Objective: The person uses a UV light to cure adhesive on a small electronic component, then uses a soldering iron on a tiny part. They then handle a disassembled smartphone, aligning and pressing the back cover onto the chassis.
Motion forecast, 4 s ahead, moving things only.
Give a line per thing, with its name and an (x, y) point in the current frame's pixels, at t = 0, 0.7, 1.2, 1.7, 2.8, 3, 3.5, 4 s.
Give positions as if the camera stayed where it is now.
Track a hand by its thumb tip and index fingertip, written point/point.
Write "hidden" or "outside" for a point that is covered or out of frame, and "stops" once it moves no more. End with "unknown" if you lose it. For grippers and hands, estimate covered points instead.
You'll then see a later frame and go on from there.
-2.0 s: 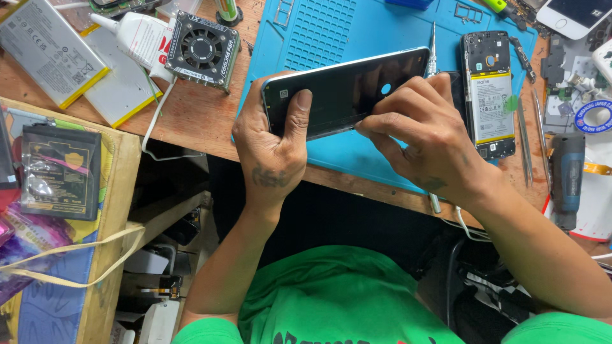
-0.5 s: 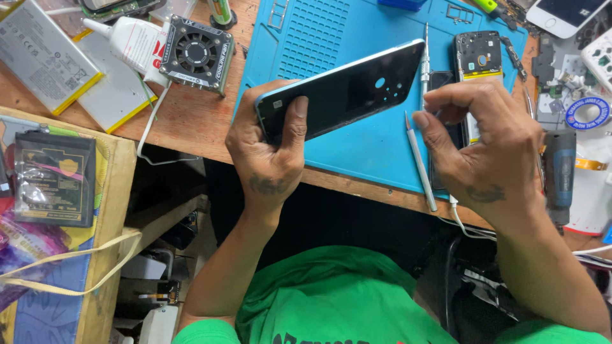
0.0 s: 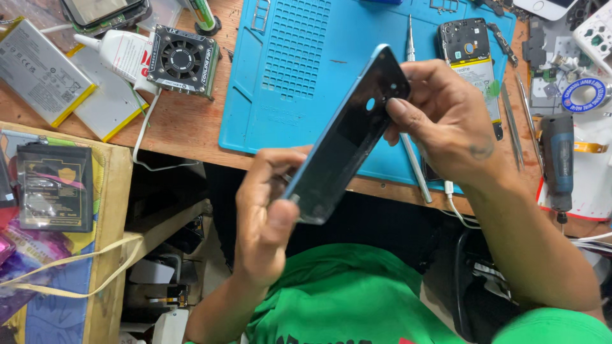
blue phone back cover: (346, 136) (315, 151) (315, 156) (318, 164) (333, 151) stops
silver craft knife: (414, 162) (409, 133) (397, 149) (421, 210) (418, 176) (417, 175) (412, 179) (420, 176)
left hand: (285, 205)/(304, 162) (305, 190)/(328, 167) (305, 197)/(330, 168) (308, 208)/(332, 171) (329, 193)/(328, 178) stops
right hand: (391, 105)/(388, 78) (397, 139)/(415, 124) (398, 160)/(410, 153) (437, 192)/(426, 163) (362, 162)/(365, 147) (366, 162)/(367, 147) (362, 163)/(364, 148) (370, 157)/(373, 144)

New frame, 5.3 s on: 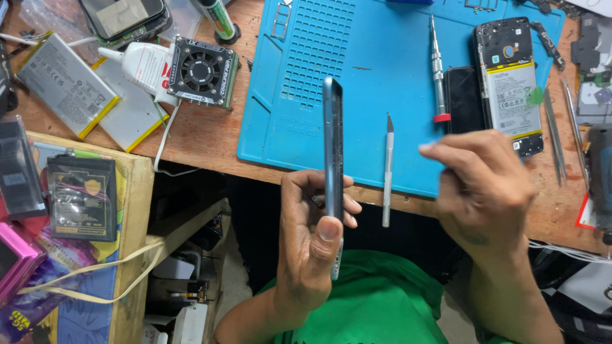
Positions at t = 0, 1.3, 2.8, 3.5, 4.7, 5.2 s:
blue phone back cover: (334, 177) (325, 153) (297, 167) (303, 172) (328, 178) (328, 181)
phone chassis with exposed battery: (509, 89) (501, 113) (429, 136) (373, 146) (347, 177) (346, 181)
left hand: (332, 221)/(332, 179) (331, 188)/(331, 161) (296, 217)/(304, 161) (307, 221)/(312, 166) (340, 232)/(327, 168) (336, 237)/(328, 172)
right hand: (450, 164)/(432, 142) (487, 149)/(548, 111) (503, 168)/(438, 132) (421, 179)/(391, 121) (370, 213)/(361, 153) (361, 222)/(356, 161)

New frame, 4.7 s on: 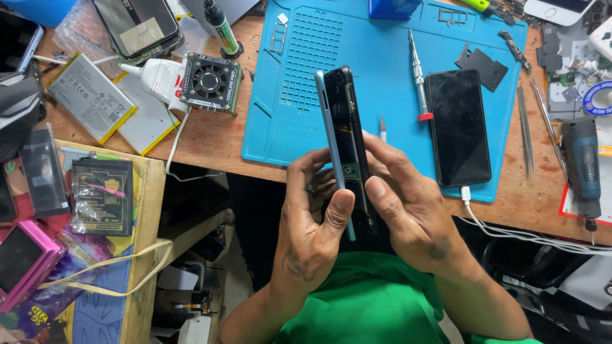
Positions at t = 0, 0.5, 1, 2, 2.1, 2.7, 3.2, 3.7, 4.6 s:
blue phone back cover: (335, 155) (335, 157) (308, 155) (324, 159) (324, 158) (324, 157) (327, 156) (329, 152) (337, 148)
phone chassis with exposed battery: (352, 151) (351, 154) (353, 135) (342, 151) (341, 151) (336, 154) (338, 154) (337, 152) (345, 148)
left hand: (349, 194)/(333, 151) (346, 198)/(334, 154) (314, 195)/(310, 154) (337, 207)/(324, 156) (335, 204)/(321, 156) (336, 202)/(323, 153) (338, 199)/(334, 157) (340, 190)/(335, 164) (336, 193)/(333, 157)
right hand: (374, 183)/(363, 134) (367, 190)/(358, 141) (398, 153)/(370, 124) (338, 195)/(348, 130) (339, 194)/(347, 130) (351, 175)/(345, 132) (348, 187)/(344, 136) (344, 182)/(342, 133) (351, 172)/(358, 120)

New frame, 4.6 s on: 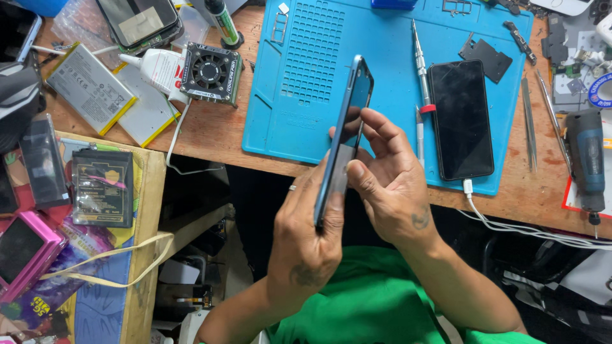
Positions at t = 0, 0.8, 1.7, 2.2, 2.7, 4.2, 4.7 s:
blue phone back cover: (338, 143) (344, 178) (351, 146) (329, 142) (337, 151) (338, 133) (355, 147)
phone chassis with exposed battery: (346, 143) (353, 182) (355, 154) (335, 150) (339, 158) (343, 143) (363, 148)
left hand: (337, 189)/(334, 153) (325, 220)/(336, 193) (300, 183)/(309, 162) (290, 165)/(298, 147) (302, 164)/(310, 146) (289, 155)/(283, 142) (353, 176)/(351, 161)
right hand: (352, 168)/(360, 115) (406, 113)/(390, 112) (430, 109)/(415, 107) (372, 130)/(372, 105) (343, 148)/(339, 138) (404, 134)/(409, 102) (413, 112)/(407, 104)

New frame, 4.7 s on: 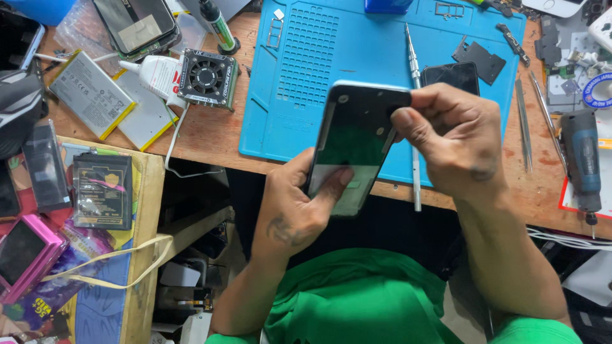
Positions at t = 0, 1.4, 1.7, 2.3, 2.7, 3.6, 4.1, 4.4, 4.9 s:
blue phone back cover: (348, 147) (337, 168) (336, 170) hidden hidden hidden (387, 95) (393, 96) (386, 98)
phone chassis with exposed battery: (356, 148) (337, 176) (337, 176) (315, 160) (302, 165) (339, 127) (389, 97) (396, 97) (391, 101)
left hand: (346, 176)/(345, 161) (314, 163)/(305, 162) (327, 174)/(316, 163) (278, 147)/(285, 142) (284, 122)/(274, 110) (349, 59)/(339, 32) (369, 171)/(384, 131) (364, 184)/(374, 154) (350, 185)/(359, 164)
right hand: (404, 112)/(399, 103) (351, 183)/(354, 159) (351, 173)/(352, 158) (359, 161)/(354, 137) (348, 168)/(335, 142) (373, 147)/(369, 87) (391, 136)/(371, 71) (397, 126)/(370, 76) (375, 139)/(374, 75)

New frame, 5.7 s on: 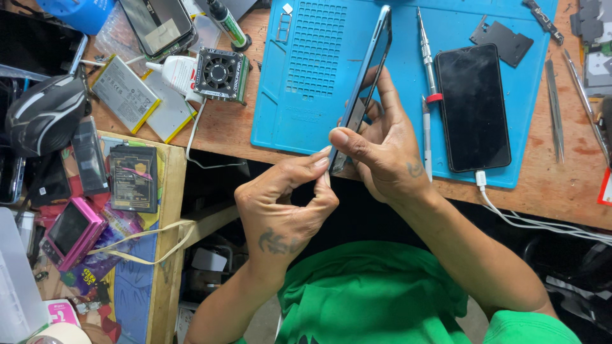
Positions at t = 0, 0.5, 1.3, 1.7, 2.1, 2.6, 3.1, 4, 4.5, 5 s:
blue phone back cover: (360, 89) (332, 113) (307, 161) (306, 182) (326, 117) (342, 86) (351, 83) (357, 82) (363, 87) (361, 88)
phone chassis with exposed battery: (366, 93) (341, 118) (325, 155) (323, 167) (337, 117) (353, 88) (361, 84) (365, 85) (371, 91) (366, 91)
left hand: (329, 174)/(327, 156) (325, 143)/(322, 113) (291, 92)/(295, 86) (268, 119)/(272, 119) (310, 146)/(310, 125) (330, 173)/(326, 146) (329, 160)/(325, 138) (335, 166)/(328, 154) (338, 167)/(322, 140) (334, 172)/(320, 143)
right hand: (340, 136)/(367, 62) (340, 145)/(357, 74) (318, 208)/(339, 92) (331, 222)/(334, 106) (328, 153)/(326, 81) (338, 123)/(356, 52) (344, 107)/(357, 65) (350, 105)/(357, 73) (353, 109)/(364, 77) (361, 109)/(367, 56)

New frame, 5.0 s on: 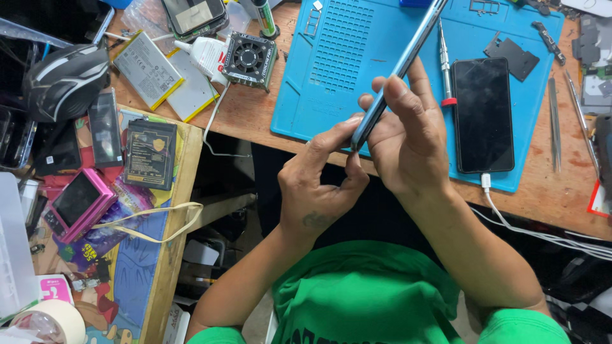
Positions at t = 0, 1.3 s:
blue phone back cover: (396, 74) (379, 74)
left hand: (358, 155)/(352, 122) (338, 141)/(351, 106)
right hand: (397, 92)/(399, 46) (380, 108)/(380, 58)

